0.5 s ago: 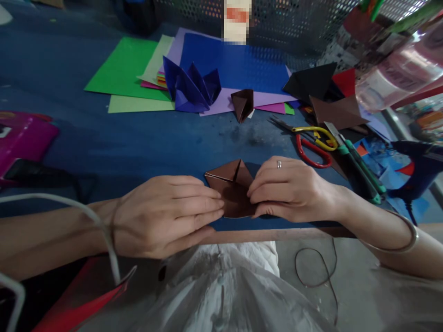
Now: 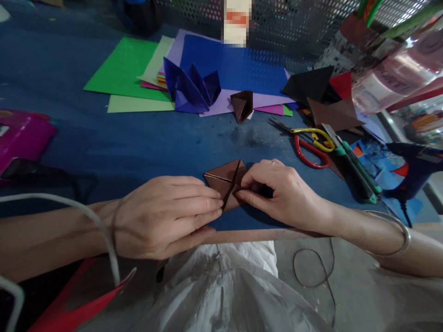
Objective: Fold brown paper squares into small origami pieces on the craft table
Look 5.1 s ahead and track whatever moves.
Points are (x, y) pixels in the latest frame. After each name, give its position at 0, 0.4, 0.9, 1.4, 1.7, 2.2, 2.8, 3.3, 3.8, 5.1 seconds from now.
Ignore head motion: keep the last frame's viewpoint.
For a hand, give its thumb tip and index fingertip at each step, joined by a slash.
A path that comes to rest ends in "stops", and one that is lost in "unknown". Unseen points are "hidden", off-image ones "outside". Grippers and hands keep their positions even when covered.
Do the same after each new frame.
left hand: (214, 228)/(224, 216) (216, 229)/(225, 215) (219, 230)/(239, 211) (225, 234)/(239, 214) (226, 233)/(237, 215) (226, 232)/(236, 212) (223, 233)/(234, 212) (226, 234)/(230, 219) (224, 241)/(228, 219) (216, 237)/(224, 220)
right hand: (240, 192)/(246, 193) (238, 192)/(246, 190) (238, 191)/(245, 191) (236, 192)/(247, 182) (238, 201)/(247, 183) (252, 194)/(247, 178) (259, 190)/(249, 181) (259, 191)/(250, 182) (259, 191)/(250, 182) (261, 191)/(245, 180)

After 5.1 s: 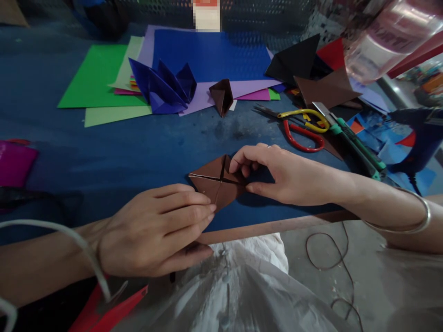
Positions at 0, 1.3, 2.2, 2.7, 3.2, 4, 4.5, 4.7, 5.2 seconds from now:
brown folded origami paper: (220, 181) (219, 181) (219, 181) (218, 183) (217, 187) (214, 181) (214, 162) (196, 150) (209, 145)
left hand: (208, 239)/(214, 221) (210, 244)/(214, 222) (210, 249)/(214, 234) (209, 250)/(207, 237) (195, 191)/(211, 174) (211, 174)/(223, 147) (214, 172)/(214, 149) (198, 133)/(193, 142) (199, 129)/(214, 148)
right hand: (251, 186)/(232, 176) (241, 188)/(230, 173) (231, 197)/(231, 175) (244, 187)/(229, 173) (236, 176)/(227, 170) (228, 178)/(212, 159) (236, 133)/(219, 135) (221, 150)/(228, 111) (232, 133)/(224, 139)

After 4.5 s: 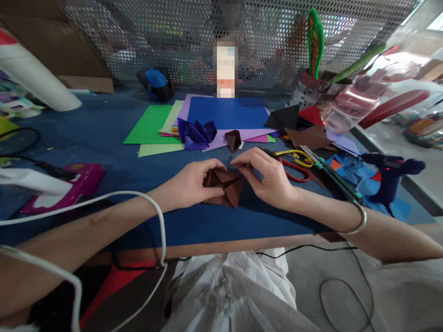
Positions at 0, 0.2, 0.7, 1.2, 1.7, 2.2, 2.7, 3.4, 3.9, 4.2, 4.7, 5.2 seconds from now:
brown folded origami paper: (227, 185) (217, 176) (226, 173) (234, 167) (223, 167) (223, 168) (220, 164) (224, 165) (224, 169) (227, 176) (227, 181) (230, 185)
left hand: (228, 192)/(227, 176) (221, 166)/(215, 171) (224, 164)/(229, 175) (228, 177)/(223, 188) (225, 167)/(227, 163) (224, 167)/(226, 166) (217, 160)/(222, 155) (224, 169)/(222, 167) (232, 178)/(224, 178) (233, 181)/(228, 178) (232, 187)/(230, 185) (231, 189)/(229, 187)
right hand: (244, 166)/(233, 167) (234, 176)/(239, 152) (242, 166)/(235, 169) (253, 151)/(258, 170) (250, 164)/(254, 155) (236, 186)/(235, 179) (245, 181)/(239, 174) (248, 179)/(236, 158) (236, 179)/(243, 161) (231, 186)/(234, 195) (231, 196)/(230, 199) (233, 198)/(236, 197)

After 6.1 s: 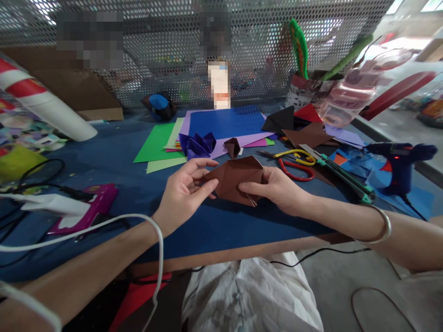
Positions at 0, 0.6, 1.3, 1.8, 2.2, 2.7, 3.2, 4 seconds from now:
brown folded origami paper: (235, 179) (237, 181) (244, 187) (246, 190) (244, 188) (244, 191) stops
left hand: (222, 182)/(217, 166) (221, 186)/(222, 168) (223, 196)/(240, 186) (219, 194)/(242, 182) (222, 193)/(236, 179) (222, 193)/(234, 188) (219, 193)/(233, 191) (225, 194)/(238, 182)
right hand: (237, 187)/(239, 184) (239, 186)/(244, 186) (238, 189)/(239, 192) (237, 192)/(227, 187) (238, 191)/(240, 197) (239, 196)/(227, 190) (239, 198)/(236, 195) (240, 197)/(243, 193)

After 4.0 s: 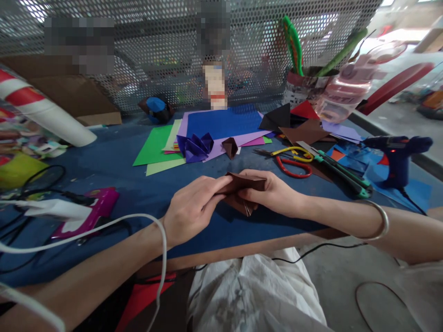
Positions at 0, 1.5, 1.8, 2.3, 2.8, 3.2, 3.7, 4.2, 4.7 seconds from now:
brown folded origami paper: (242, 191) (239, 198) (240, 205) (240, 193) (238, 188) (235, 195) (231, 188) (234, 195) (223, 188)
left hand: (223, 193)/(234, 181) (227, 194)/(229, 196) (227, 199)/(239, 194) (220, 187)/(222, 194) (223, 195)/(226, 201) (221, 189)/(222, 184) (222, 188)/(223, 189) (225, 198)/(231, 199) (231, 194)/(227, 196)
right hand: (238, 196)/(240, 192) (238, 185)/(235, 187) (239, 192)/(233, 193) (234, 192)/(231, 183) (242, 189)/(234, 189) (237, 199)/(229, 192) (243, 191)/(232, 187) (241, 197)/(235, 190) (237, 198)/(238, 198)

